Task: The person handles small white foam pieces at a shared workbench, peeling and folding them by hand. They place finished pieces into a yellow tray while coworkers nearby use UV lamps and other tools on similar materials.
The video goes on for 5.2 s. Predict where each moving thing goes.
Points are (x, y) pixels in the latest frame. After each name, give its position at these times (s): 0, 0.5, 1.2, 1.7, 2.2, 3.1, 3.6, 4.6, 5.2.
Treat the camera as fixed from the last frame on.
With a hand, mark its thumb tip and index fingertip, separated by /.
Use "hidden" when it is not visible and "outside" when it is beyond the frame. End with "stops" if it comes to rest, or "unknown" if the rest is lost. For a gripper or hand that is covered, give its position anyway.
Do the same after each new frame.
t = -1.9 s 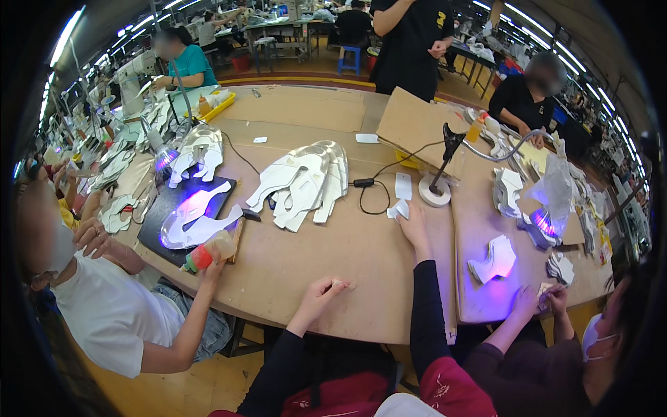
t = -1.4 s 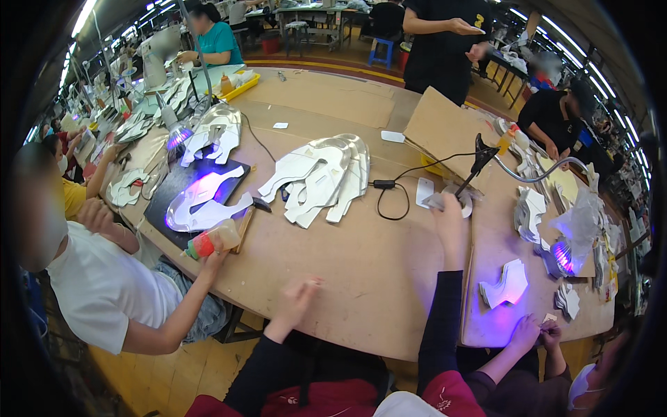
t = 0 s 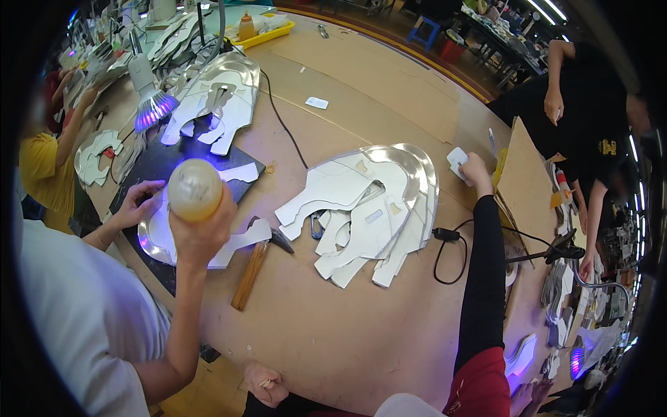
white label backing sheets: (457, 162) (317, 97) (336, 94) (449, 399) (452, 392) (449, 382) (446, 393) (507, 267) (510, 258)
small cream-colored wad: hidden hidden hidden (263, 326) hidden hidden hidden (283, 351) (283, 354)
left hand: (269, 377)/(274, 376) (277, 371)/(276, 374) (266, 364)/(269, 371) (270, 330)/(270, 333) (279, 320)/(270, 310) (268, 289)/(261, 281) (283, 333)/(274, 335) (291, 349)/(285, 355) (291, 352)/(285, 359)
right hand: (463, 168)/(465, 156) (327, 105)/(329, 90) (338, 110)/(346, 106) (445, 385)/(449, 387) (440, 383)/(442, 385) (431, 377)/(439, 378) (436, 387)/(438, 385) (502, 264)/(507, 261) (501, 256)/(523, 259)

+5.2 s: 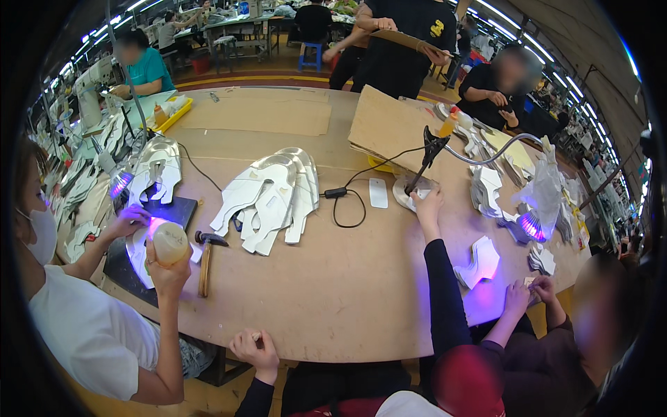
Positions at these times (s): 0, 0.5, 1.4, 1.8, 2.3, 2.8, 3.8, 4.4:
small cream-colored wad: (256, 336) hidden hidden (351, 357) hidden hidden (356, 326) (356, 320)
left hand: (263, 332)/(259, 339) (264, 328)/(261, 332) (347, 368)/(356, 365) (343, 353)/(351, 354) (350, 347)/(356, 342) (359, 340)/(364, 342) (357, 329)/(362, 324) (358, 325)/(363, 320)
right hand: (415, 194)/(438, 187) (398, 248)/(401, 235) (349, 378)/(347, 367) (356, 365)/(354, 351) (359, 353)/(355, 341) (364, 350)/(360, 334) (361, 331)/(358, 317) (361, 329)/(360, 313)

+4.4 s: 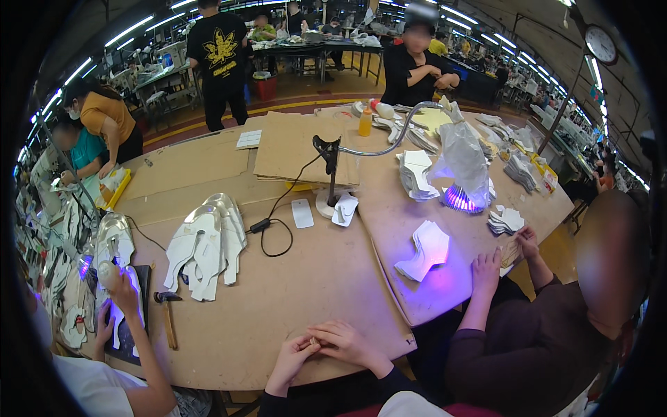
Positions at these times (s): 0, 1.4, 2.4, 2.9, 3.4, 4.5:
small cream-colored wad: (313, 340) (311, 344) hidden hidden (325, 334) (329, 324)
left hand: (317, 345)/(322, 338) (315, 348)/(320, 343) (325, 340)/(332, 334) (327, 341)/(323, 325) (324, 341)/(323, 328) (166, 274)/(160, 259)
right hand: (321, 348)/(312, 333) (318, 348)/(308, 334) (326, 341)/(315, 333) (328, 340)/(323, 333) (327, 336)/(326, 328) (328, 325)/(326, 317)

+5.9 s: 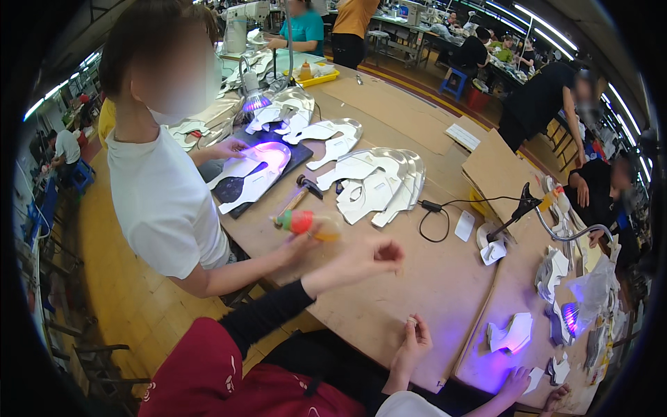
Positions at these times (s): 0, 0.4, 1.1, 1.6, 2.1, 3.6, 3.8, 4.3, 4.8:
small cream-colored wad: (412, 319) (390, 322) (385, 329) (390, 334) (398, 342) (382, 333) (382, 331) (392, 317) (379, 304)
left hand: (395, 266)/(397, 261) (383, 315)/(384, 313) (380, 330)/(388, 327) (391, 332)/(396, 334) (391, 343)/(398, 338) (375, 328)/(380, 328) (376, 330)/(383, 324) (383, 317)/(386, 310) (375, 306)/(378, 300)
right hand: (408, 323)/(414, 315) (391, 326)/(397, 318) (387, 335)/(393, 327) (396, 343)/(392, 336) (397, 350)/(411, 337) (389, 342)/(395, 331) (390, 337)/(394, 328) (404, 323)/(405, 316) (564, 307)/(568, 309)

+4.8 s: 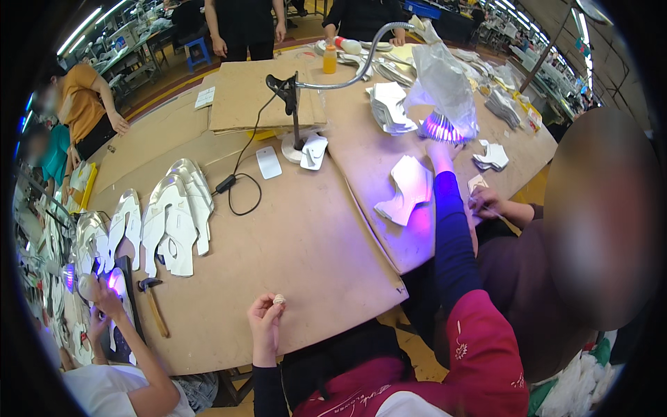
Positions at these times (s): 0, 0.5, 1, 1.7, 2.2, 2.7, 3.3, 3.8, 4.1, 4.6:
small cream-colored wad: (278, 299) (281, 297) (296, 300) (320, 322) (290, 307) (297, 305) (306, 302) (294, 300) (309, 309) (286, 303)
yellow rubber band: hidden hidden (350, 272) (313, 315) (313, 305) (314, 336) (328, 304) (302, 318) (320, 314) (303, 313)
left hand: (277, 305)/(274, 297) (280, 304)/(277, 295) (297, 307)/(294, 301) (315, 326)/(313, 317) (285, 313)/(291, 304) (318, 324)/(319, 313) (298, 309)/(305, 301) (289, 306)/(294, 302) (304, 314)/(310, 309) (284, 311)/(285, 301)
right hand: (435, 118)/(440, 116) (425, 144)/(424, 141) (356, 273)/(354, 268) (317, 335)/(319, 308) (355, 288)/(350, 289) (310, 345)/(306, 333) (357, 305)/(333, 279) (324, 344)/(318, 346) (342, 300)/(321, 297) (319, 315)/(322, 323)

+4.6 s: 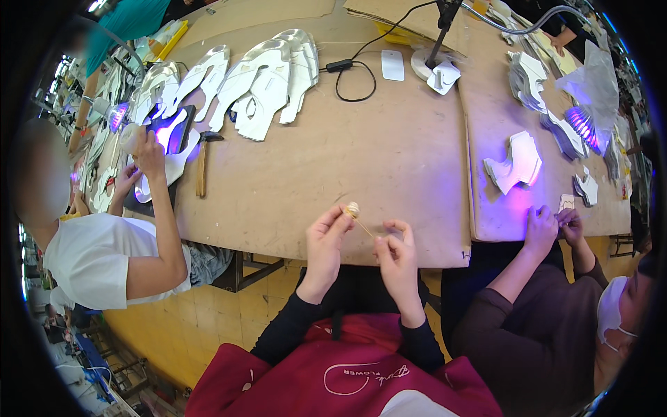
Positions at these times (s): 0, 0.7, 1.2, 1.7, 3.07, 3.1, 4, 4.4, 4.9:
small cream-colored wad: (352, 210) (354, 208) (366, 229) (367, 218) (353, 218) (350, 216) (357, 224) (356, 216) (357, 217)
yellow rubber band: (365, 228) (363, 223) (370, 225) (378, 227) (354, 225) (351, 225) (357, 224) hidden hidden
left hand: (347, 217)/(352, 207) (347, 215)/(351, 205) (368, 234)/(367, 221) (361, 223)/(367, 216) (344, 217)/(343, 210) (341, 217)/(340, 211) (350, 226)/(351, 218) stops
right hand: (379, 238)/(377, 249) (372, 242)/(369, 243) (372, 235)/(373, 233) (393, 230)/(385, 235) (352, 239)/(356, 232) (352, 239)/(355, 233) (368, 220)/(358, 221) (363, 222)/(364, 221) (364, 224)/(366, 223)

